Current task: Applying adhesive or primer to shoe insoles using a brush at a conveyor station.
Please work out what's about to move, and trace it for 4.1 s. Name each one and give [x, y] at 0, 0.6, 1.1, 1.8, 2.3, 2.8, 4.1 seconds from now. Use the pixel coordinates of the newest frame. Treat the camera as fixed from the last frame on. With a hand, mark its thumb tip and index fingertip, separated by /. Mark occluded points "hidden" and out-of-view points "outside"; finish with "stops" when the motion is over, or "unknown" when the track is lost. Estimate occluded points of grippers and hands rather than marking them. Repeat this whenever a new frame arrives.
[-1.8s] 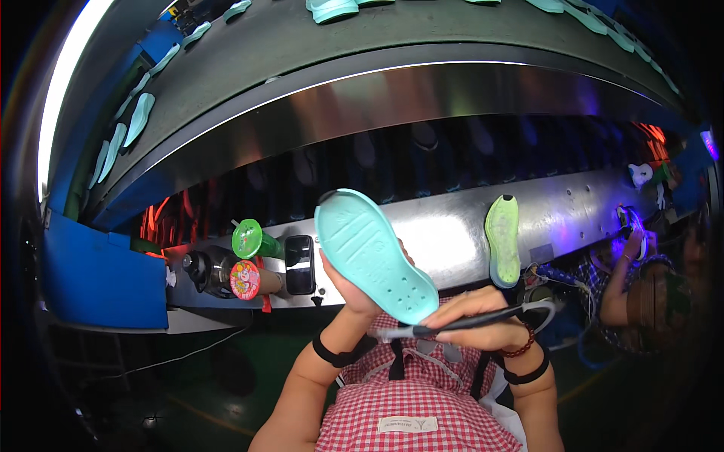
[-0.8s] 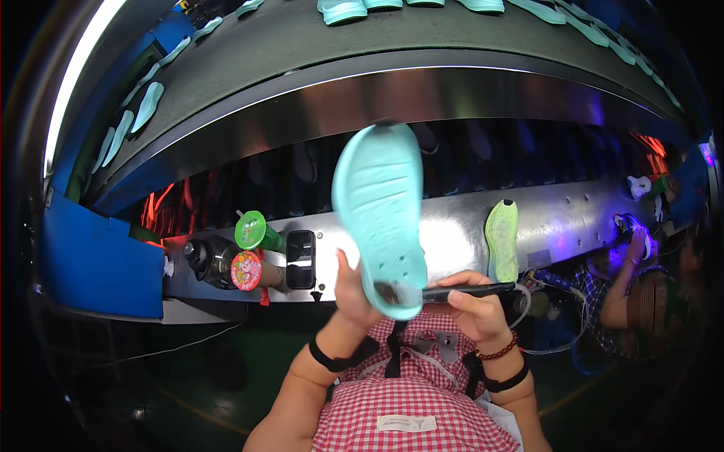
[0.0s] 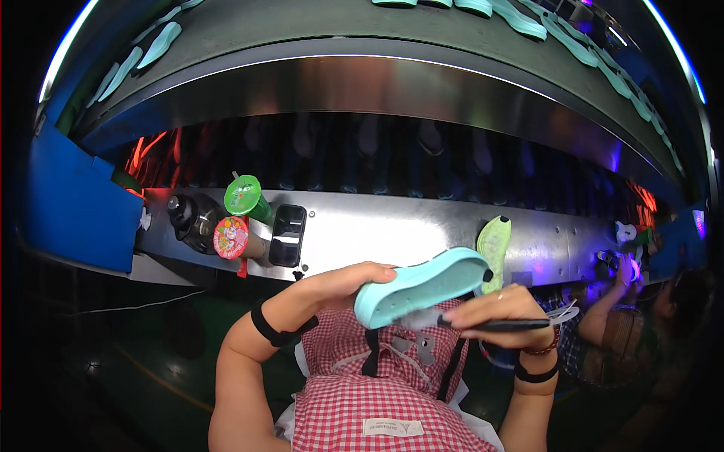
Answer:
turquoise shoe sole: [424, 287] [386, 275] [366, 265] [363, 250] [395, 229] [385, 213] [397, 274]
black-handled glue brush with tube: [469, 323] [474, 347] [413, 340] [458, 322] [432, 297] [433, 299] [468, 316]
left hand: [402, 276]/[415, 277] [332, 217]/[386, 238] [323, 240]/[380, 240] [303, 234]/[374, 212] [343, 247]/[394, 223] [342, 228]/[386, 211] [378, 262]/[394, 260]
right hand: [462, 332]/[453, 321] [471, 357]/[473, 343] [405, 342]/[406, 333] [437, 331]/[436, 316] [438, 303]/[431, 290] [429, 311]/[425, 296] [457, 325]/[445, 313]

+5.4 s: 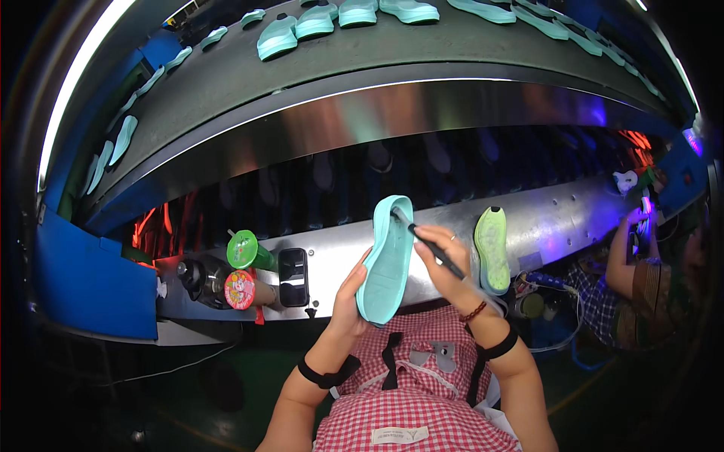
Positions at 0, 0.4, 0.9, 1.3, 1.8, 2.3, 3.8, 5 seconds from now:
turquoise shoe sole: [387, 260] [365, 249] [148, 120] stops
turquoise shoe sole: [277, 37] [277, 37] [277, 37] [262, 37] [378, 28] [396, 50] [401, 287] [362, 276]
black-handled glue brush with tube: [430, 244] [434, 312] [466, 264] [467, 253] [471, 264] [479, 248] [432, 267] [428, 315]
left hand: [368, 267]/[383, 250] [335, 270]/[346, 243] [121, 151]/[156, 131] [305, 39]/[283, 31] [393, 37]/[395, 25] [366, 76]/[353, 63] [357, 272]/[405, 261] [318, 267]/[377, 248]
right hand: [421, 245]/[420, 233] [461, 294]/[439, 298] [497, 249]/[471, 256] [489, 243]/[468, 247] [485, 256]/[470, 257] [475, 253]/[471, 242] [428, 272]/[424, 263] [414, 321]/[408, 312]

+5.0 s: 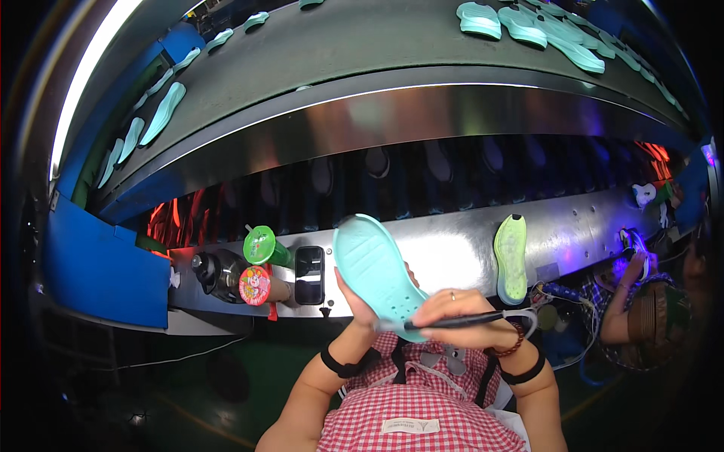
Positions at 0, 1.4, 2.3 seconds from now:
turquoise shoe sole: [379, 277] [444, 287] [408, 302]
black-handled glue brush with tube: [443, 322] [449, 338] [471, 345]
left hand: [335, 266]/[396, 250] [398, 288]/[426, 287] [350, 290]/[388, 290]
right hand: [429, 328]/[424, 318] [441, 351]/[431, 339] [463, 356]/[455, 344]

